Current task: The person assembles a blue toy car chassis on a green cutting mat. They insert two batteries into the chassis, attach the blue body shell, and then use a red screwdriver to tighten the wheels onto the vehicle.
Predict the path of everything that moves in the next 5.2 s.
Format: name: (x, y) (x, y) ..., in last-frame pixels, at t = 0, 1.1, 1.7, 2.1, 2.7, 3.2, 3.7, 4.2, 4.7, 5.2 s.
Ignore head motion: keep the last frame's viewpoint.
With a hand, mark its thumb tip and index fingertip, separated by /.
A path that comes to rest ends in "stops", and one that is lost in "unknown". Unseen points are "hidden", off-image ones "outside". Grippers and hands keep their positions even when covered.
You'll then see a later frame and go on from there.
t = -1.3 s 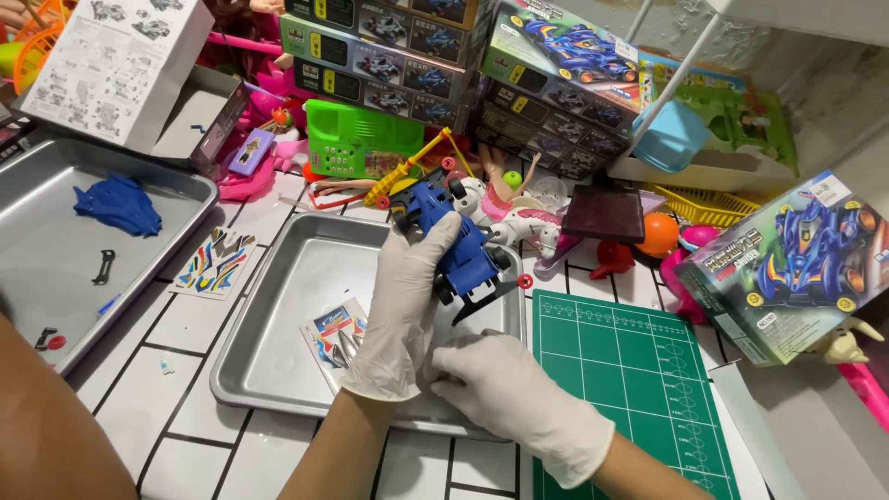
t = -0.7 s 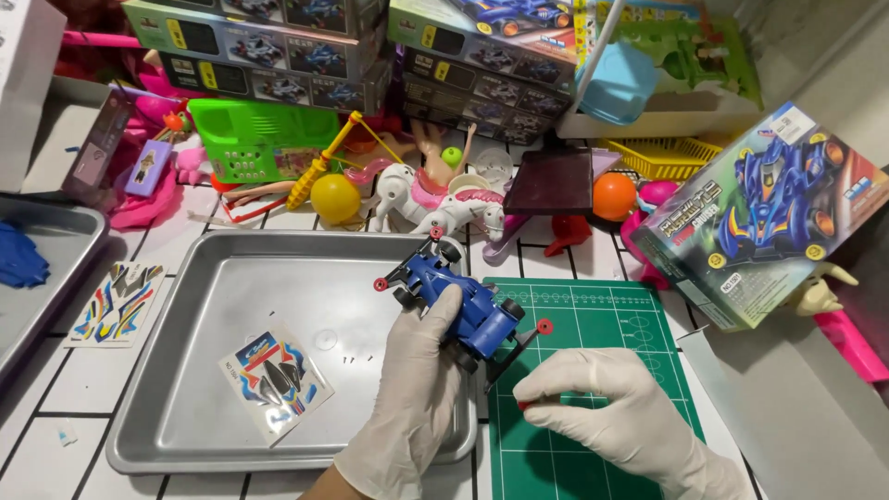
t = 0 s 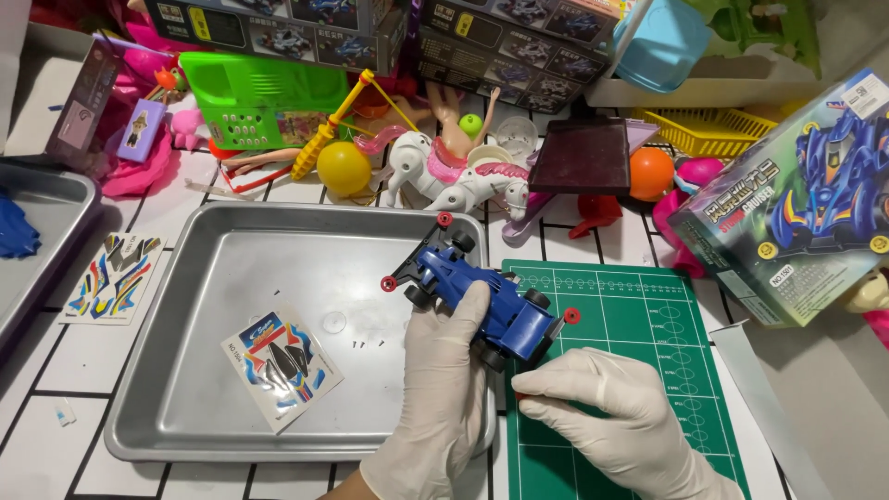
blue toy car chassis: (478, 297) (483, 301) (486, 303) (483, 301) (430, 257) (297, 203) (242, 195) (335, 206) (379, 221) (532, 330)
small red guide roller: (520, 396) (519, 398) (522, 399) (520, 397) (467, 348) (354, 288) (307, 277) (367, 291) (389, 314) (530, 425)
left hand: (479, 284)/(466, 264) (483, 285)/(475, 272) (484, 285)/(482, 273) (483, 285)/(478, 269) (429, 234)/(424, 224) (275, 176)/(301, 178) (226, 177)/(239, 173) (325, 174)/(329, 172) (365, 198)/(379, 180) (533, 308)/(523, 281)
right hand: (517, 405)/(517, 380) (515, 406)/(519, 379) (512, 425)/(526, 376) (512, 416)/(527, 382) (618, 360)/(614, 339) (578, 346)/(578, 340) (552, 356)/(543, 338) (398, 345)/(397, 335) (443, 361)/(446, 346) (548, 312)/(540, 264)

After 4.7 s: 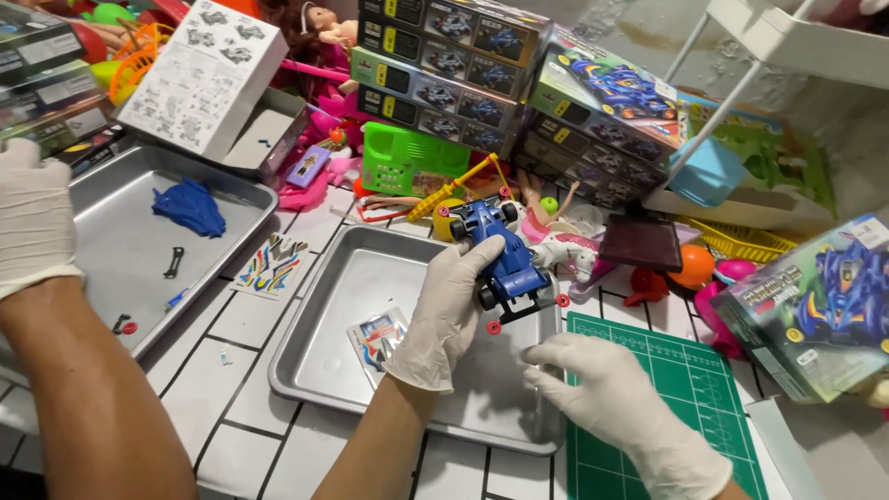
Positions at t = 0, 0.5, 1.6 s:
blue toy car chassis: (500, 257) (603, 362) (658, 426)
small red guide roller: (493, 328) (598, 438) (648, 497)
left hand: (502, 237)/(501, 230) (612, 338)/(598, 323) (560, 288)/(569, 281)
right hand: (527, 375)/(529, 365) (621, 347)/(610, 315) (670, 417)/(669, 373)

